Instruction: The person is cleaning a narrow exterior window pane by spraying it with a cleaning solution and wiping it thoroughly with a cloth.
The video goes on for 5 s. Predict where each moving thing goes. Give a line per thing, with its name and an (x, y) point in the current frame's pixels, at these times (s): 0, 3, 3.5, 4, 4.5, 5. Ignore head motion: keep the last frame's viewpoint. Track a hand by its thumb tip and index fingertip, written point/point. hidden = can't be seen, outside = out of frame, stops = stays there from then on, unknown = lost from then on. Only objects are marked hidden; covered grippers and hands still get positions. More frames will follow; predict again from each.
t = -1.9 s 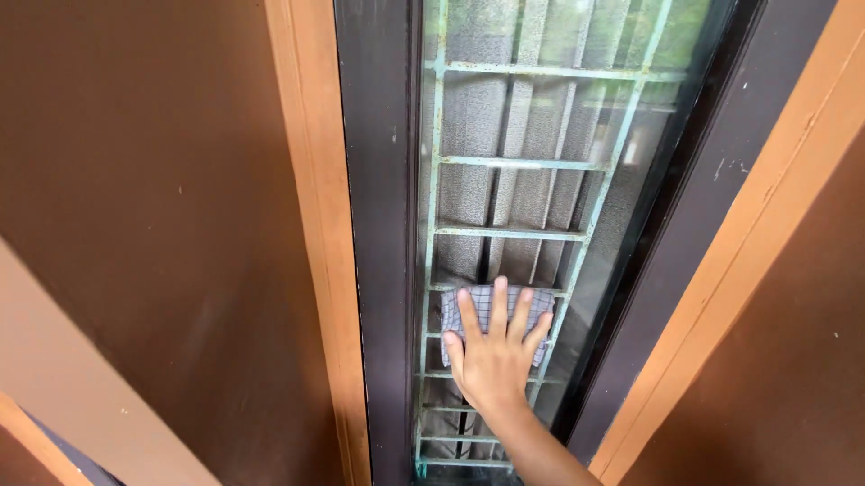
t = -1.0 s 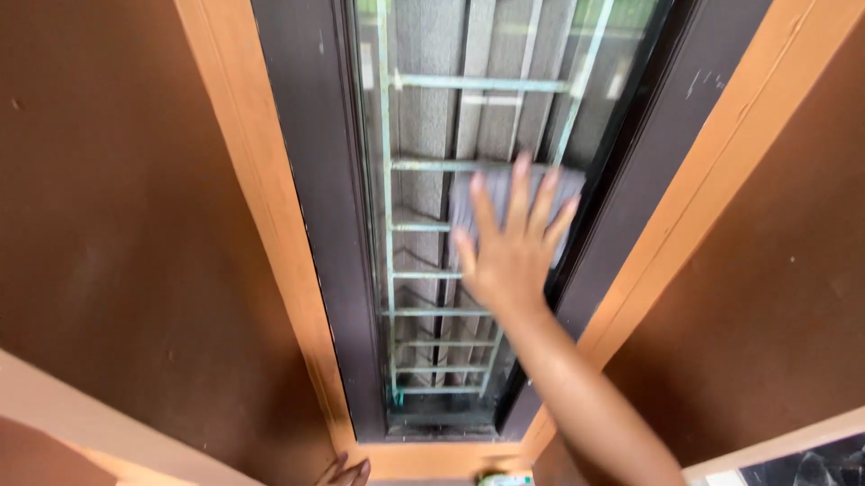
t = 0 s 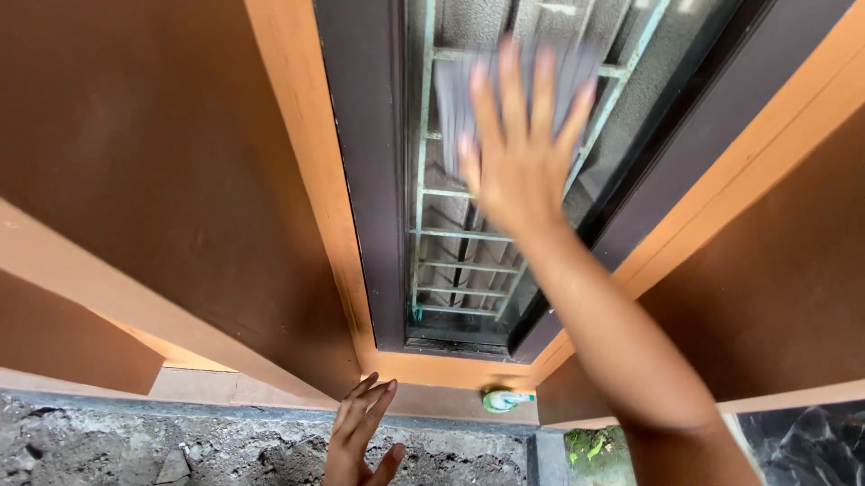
folded purple-grey checkered cloth: (516, 111) hidden (518, 275) (473, 414) (484, 458) (464, 429)
left hand: (404, 438)/(394, 383) (411, 206)/(376, 151) (426, 361)/(412, 321) (452, 423)/(461, 407) (471, 446)/(464, 444) (433, 437)/(439, 418)

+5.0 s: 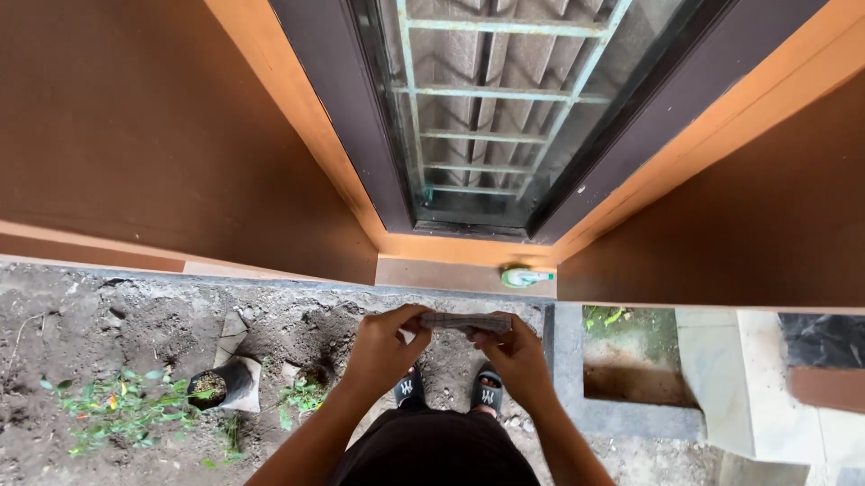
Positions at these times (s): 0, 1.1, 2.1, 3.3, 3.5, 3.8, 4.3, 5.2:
folded purple-grey checkered cloth: (464, 323) (479, 219) (503, 214) (437, 187) (443, 169) (465, 206) (500, 201) (523, 174)
left hand: (427, 332)/(435, 313) (455, 223)/(449, 213) (491, 213)/(499, 235) (449, 204)/(426, 190) (446, 195)/(428, 176) (458, 209)/(453, 195) (471, 205)/(482, 199) (494, 190)/(494, 172)
right hand: (480, 342)/(483, 329) (502, 221)/(516, 213) (502, 233)/(512, 217) (456, 205)/(450, 180) (458, 201)/(464, 174) (474, 222)/(485, 203) (481, 207)/(484, 218) (516, 189)/(522, 185)

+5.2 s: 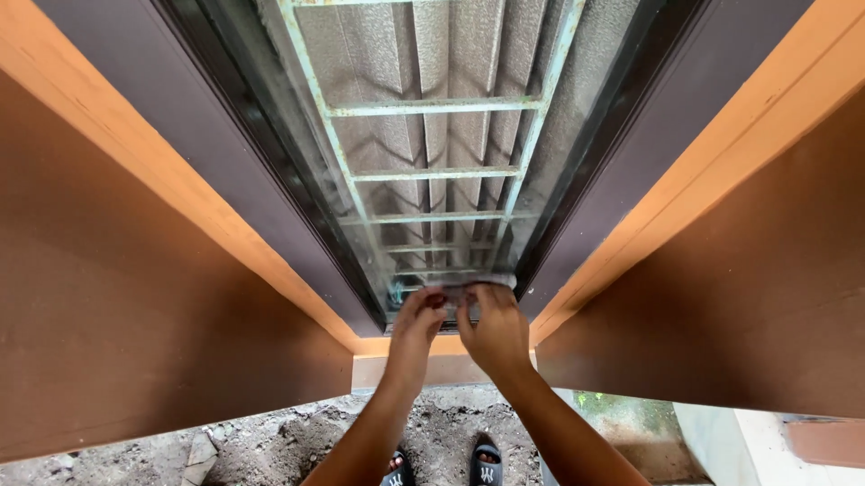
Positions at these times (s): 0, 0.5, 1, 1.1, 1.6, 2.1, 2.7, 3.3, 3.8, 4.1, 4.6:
folded purple-grey checkered cloth: (470, 290) (432, 305) (400, 305) (398, 297) (384, 259) (373, 166) (390, 226) (447, 267) (465, 296) (486, 178) (519, 90)
left hand: (444, 310)/(443, 290) (424, 321)/(411, 304) (414, 313)/(372, 304) (410, 313)/(367, 296) (418, 312)/(387, 240) (425, 178)/(395, 112) (442, 231)/(427, 190) (485, 274)/(498, 250) (494, 298)/(509, 280) (539, 201)/(558, 156) (605, 99)/(635, 2)
right hand: (466, 303)/(471, 299) (431, 314)/(433, 325) (399, 324)/(406, 332) (398, 311)/(408, 323) (393, 291)/(415, 301) (562, 234)/(645, 188) (556, 226)/(610, 185) (557, 259)/(605, 179) (568, 252)/(597, 183) (569, 257)/(600, 184) (576, 264)/(605, 195)

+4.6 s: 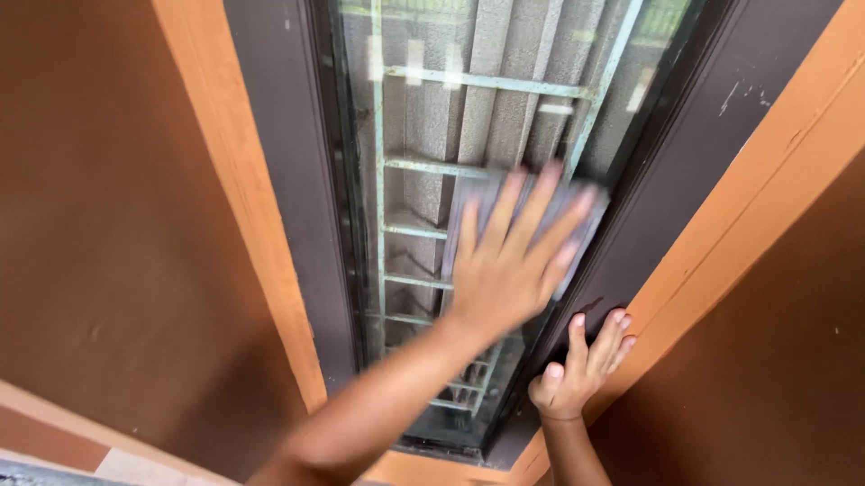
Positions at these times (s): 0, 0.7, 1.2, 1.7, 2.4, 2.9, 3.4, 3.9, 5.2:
folded purple-grey checkered cloth: (522, 235) (438, 89) (402, 289) (429, 227) (434, 232) (403, 219) (404, 2) outside outside
left hand: (573, 249)/(587, 202) (516, 124)/(521, 45) (453, 294)/(453, 255) (488, 239)/(487, 184) (418, 253)/(428, 207) (385, 236)/(383, 167) (408, 57)/outside (560, 16)/outside (424, 36)/outside
right hand: (556, 368)/(580, 318) (478, 401)/(496, 356) (439, 435)/(441, 406) (442, 423)/(441, 399) (380, 312)/(439, 211) (358, 286)/(418, 188) (358, 105)/outside (494, 24)/outside (359, 81)/outside

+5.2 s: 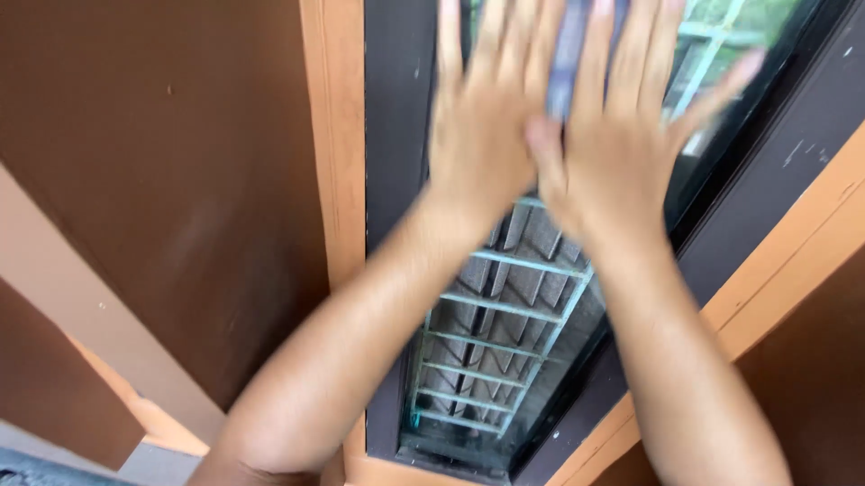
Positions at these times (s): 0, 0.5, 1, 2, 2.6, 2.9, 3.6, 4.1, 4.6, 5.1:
folded purple-grey checkered cloth: (568, 40) (652, 55) (560, 218) (467, 383) outside outside outside outside (440, 433) (476, 439)
left hand: (546, 80)/(552, 6) (633, 72)/(624, 59) unknown

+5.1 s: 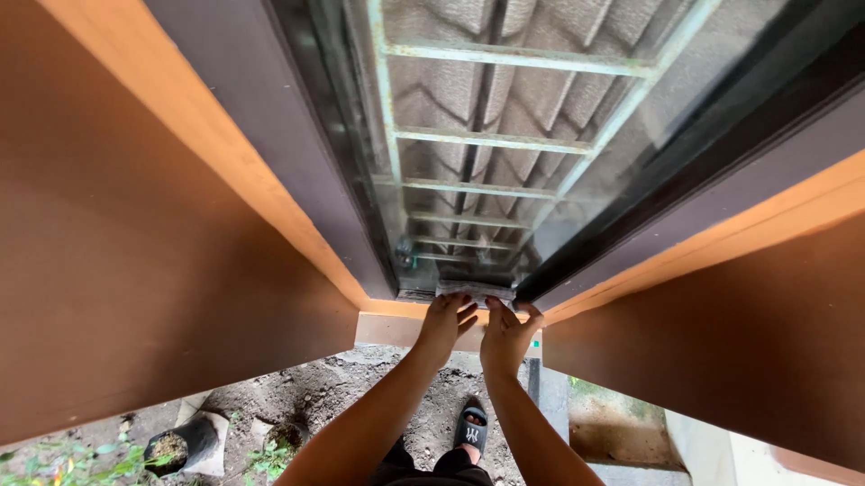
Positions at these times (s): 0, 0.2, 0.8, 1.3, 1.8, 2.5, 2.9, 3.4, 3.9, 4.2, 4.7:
folded purple-grey checkered cloth: (476, 293) (489, 294) (512, 273) (480, 281) (428, 276) (432, 242) (462, 249) (505, 286) (512, 279) (539, 252) (577, 200)
left hand: (462, 293)/(460, 295) (480, 293)/(480, 295) (491, 264)/(498, 281) (455, 273)/(465, 281) (402, 271)/(414, 278) (407, 260)/(427, 256) (449, 278)/(451, 260) (489, 300)/(500, 291) (499, 298)/(502, 282) (523, 289)/(524, 258) (560, 277)/(548, 215)
right hand: (496, 307)/(512, 302) (492, 314)/(493, 313) (492, 296)/(510, 279) (471, 307)/(487, 285) (427, 299)/(434, 282) (443, 285)/(450, 249) (464, 293)/(474, 267) (506, 298)/(515, 288) (496, 309)/(533, 276) (503, 294)/(565, 257) (493, 242)/(573, 203)

